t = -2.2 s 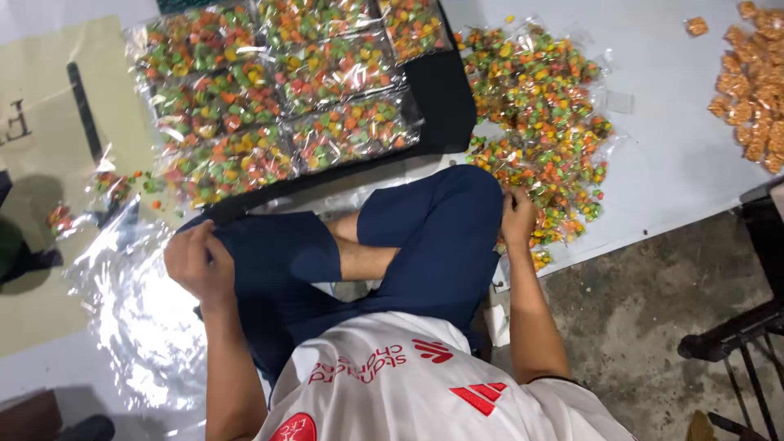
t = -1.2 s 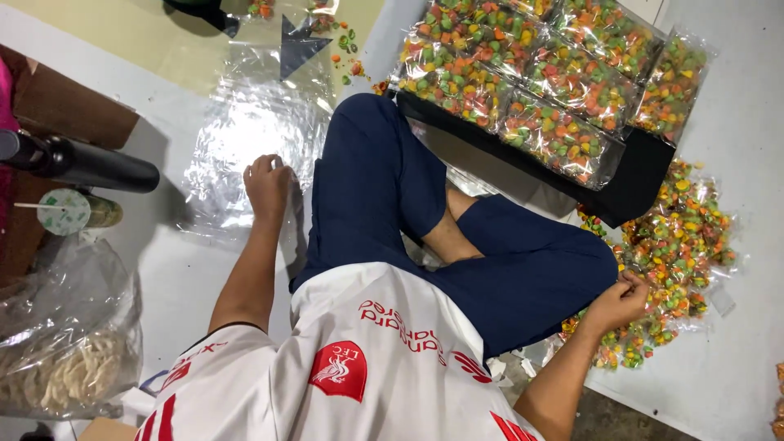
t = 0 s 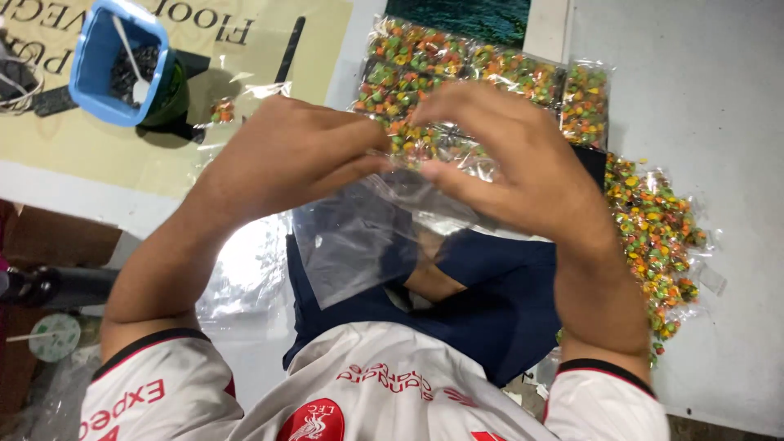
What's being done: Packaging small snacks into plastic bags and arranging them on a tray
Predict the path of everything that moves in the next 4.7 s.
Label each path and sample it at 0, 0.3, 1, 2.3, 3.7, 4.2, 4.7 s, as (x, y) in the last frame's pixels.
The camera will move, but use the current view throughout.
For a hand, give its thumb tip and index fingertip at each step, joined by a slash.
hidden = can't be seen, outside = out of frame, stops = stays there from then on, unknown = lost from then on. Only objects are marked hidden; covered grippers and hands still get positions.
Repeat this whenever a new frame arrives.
clear plastic bag: (368, 233) (406, 221) (632, 30) (523, 95) (514, 105) (520, 105) (526, 101)
left hand: (389, 162)/(373, 151) (465, 152)/(449, 145) (574, 23)/(569, 48) (442, 101)/(446, 95) (454, 44)/(464, 46) (444, 61)/(452, 65) (443, 68)/(453, 68)
right hand: (419, 168)/(414, 124) (476, 179)/(493, 179) (574, 55)/(588, 70) (509, 77)/(506, 101) (597, 241)/(592, 238) (630, 246)/(648, 244) (621, 234)/(648, 238)

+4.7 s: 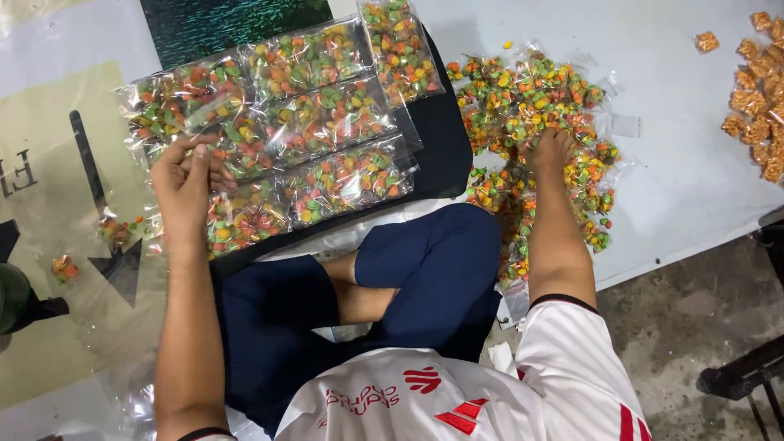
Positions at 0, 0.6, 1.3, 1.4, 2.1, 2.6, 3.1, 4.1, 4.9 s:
clear plastic bag: (306, 132) (307, 140) (316, 152) (317, 155) (295, 187) (294, 191) (300, 188) (307, 195) (311, 216)
small colorful snack packet: (551, 135) (556, 137) (544, 150) (515, 138) (232, 175) (222, 180) (209, 183) hidden (393, 184)
left hand: (197, 147)/(212, 136) (204, 155)/(218, 147) (212, 159)/(226, 151) (213, 159)/(227, 151) (195, 194)/(217, 186) (218, 204)/(212, 184) (186, 198)/(201, 180) (274, 200)/(276, 175) (367, 184)/(383, 175)
right hand: (521, 143)/(548, 133) (536, 144)/(557, 139) (546, 148)/(551, 136) (515, 144)/(521, 124) (229, 184)/(225, 160) (224, 185)/(227, 164) (227, 195)/(247, 177) (212, 221)/(216, 216) (204, 277)/(202, 265)

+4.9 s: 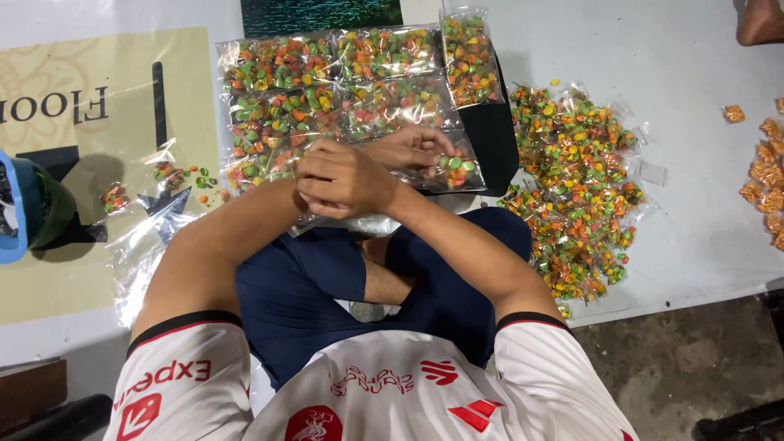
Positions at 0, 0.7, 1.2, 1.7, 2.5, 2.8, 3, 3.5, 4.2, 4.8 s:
clear plastic bag: (392, 172) (377, 169) (380, 160) (373, 161) (386, 145) (389, 140) (391, 145) (390, 153) (395, 142) (399, 132)
small colorful snack packet: (456, 168) (431, 148) (438, 149) (434, 150) (449, 161) (449, 161) (449, 161) (449, 161) (452, 157) (452, 155)
left hand: (440, 159)/(454, 154) (406, 135)/(422, 124) (420, 137)/(425, 121) (427, 132)/(430, 121) (282, 128)/(331, 126) (329, 142)/(366, 147) (351, 148)/(355, 159) (313, 131)/(309, 151) (311, 125)/(314, 139) (322, 126)/(290, 103)
right hand: (299, 199)/(297, 189) (459, 133)/(453, 122) (456, 124)/(447, 123) (440, 124)/(439, 123) (461, 132)/(463, 132) (465, 138)/(469, 136) (465, 134)/(467, 132) (471, 137)/(474, 134) (544, 189)/(551, 186) (582, 165)/(583, 171)

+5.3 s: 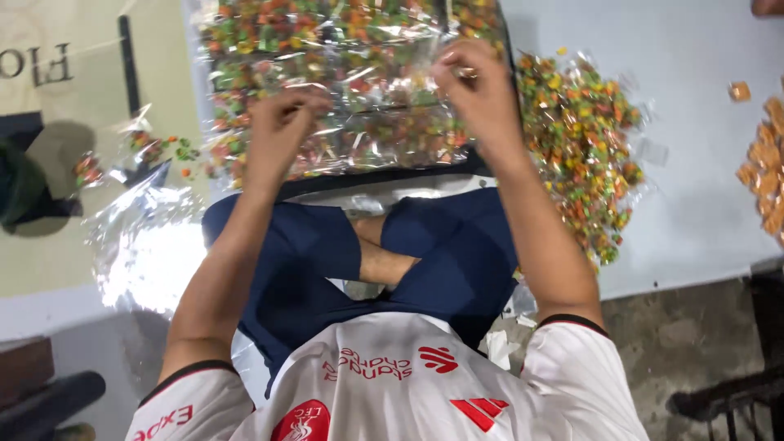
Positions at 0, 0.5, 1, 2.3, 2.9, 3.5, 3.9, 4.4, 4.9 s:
clear plastic bag: (380, 116) (358, 127) (370, 113) (381, 111) (382, 109) (392, 111) (395, 122) stops
small colorful snack packet: (456, 137) (440, 139) (443, 137) (439, 132) (444, 131) stops
small colorful snack packet: (429, 76) (300, 100) (311, 101) (298, 99) (276, 114) (376, 109) (427, 106) stops
left hand: (319, 101)/(333, 105) (275, 96)/(308, 111) (301, 105)/(310, 107) (279, 108)/(283, 95) (257, 106)/(274, 108) (368, 101)/(367, 87) (428, 92)/(425, 86) (426, 92)/(439, 78) (442, 107)/(438, 94)
right hand: (433, 68)/(436, 69) (298, 105)/(302, 115) (321, 125)/(330, 123) (344, 95)/(337, 81) (288, 130)/(316, 114) (310, 133)/(318, 132) (316, 160)/(314, 151) (321, 170)/(327, 169) (329, 167)/(338, 167)

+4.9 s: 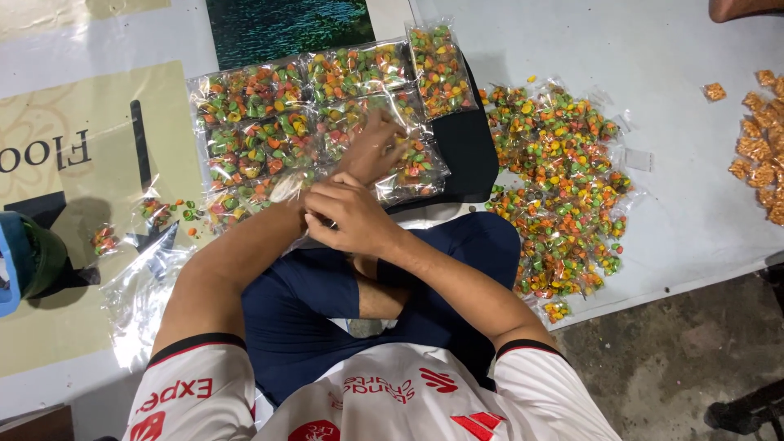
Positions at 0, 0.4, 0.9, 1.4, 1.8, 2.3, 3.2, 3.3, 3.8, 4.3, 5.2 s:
clear plastic bag: (368, 165) (359, 164) (362, 158) (357, 156) (350, 164) (347, 174) (351, 168) (353, 168) (348, 164) (351, 177) (351, 173)
small colorful snack packet: hidden hidden hidden hidden hidden hidden (527, 111) (527, 108) (525, 127) (389, 157) (312, 200)
left hand: (412, 148)/(407, 138) (411, 176)/(406, 139) (415, 174)/(407, 142) (405, 178)/(406, 148) (269, 184)/(304, 175) (273, 173)/(274, 173) (268, 173)/(272, 177) (272, 176)/(274, 177) (266, 171)/(227, 143) (296, 192)/(297, 187) (307, 208)/(303, 209)
right hand: (304, 218)/(313, 216) (413, 154)/(411, 150) (435, 157)/(435, 140) (431, 158)/(436, 140) (426, 167)/(435, 144) (453, 157)/(456, 148) (510, 120)/(523, 115) (519, 112)/(526, 111) (541, 114)/(545, 112) (399, 154)/(389, 129) (309, 191)/(302, 178)

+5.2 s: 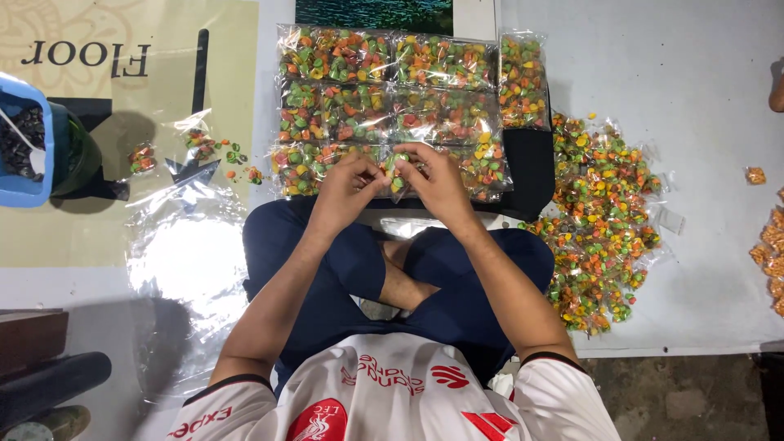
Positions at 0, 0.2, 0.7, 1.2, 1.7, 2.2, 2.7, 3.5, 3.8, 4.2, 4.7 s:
small colorful snack packet: (396, 173) (397, 178) (387, 184) (355, 169) (343, 166) (410, 131) (466, 126) (462, 121) (468, 121) (467, 121) (458, 121)
left hand: (388, 179)/(383, 179) (389, 183)/(378, 182) (400, 199)/(379, 170) (360, 179)/(354, 172) (343, 163)/(348, 161) (399, 139)/(409, 115) (481, 131)/(480, 101) (460, 111)/(463, 108) (469, 133)/(468, 107) (468, 128)/(460, 108) (454, 128)/(450, 111)
right hand: (398, 163)/(393, 149) (391, 175)/(383, 156) (382, 165)/(378, 160) (383, 160)/(379, 151) (355, 155)/(385, 161) (382, 162)/(392, 169) (394, 173)/(404, 181) (403, 184)/(416, 194) stops

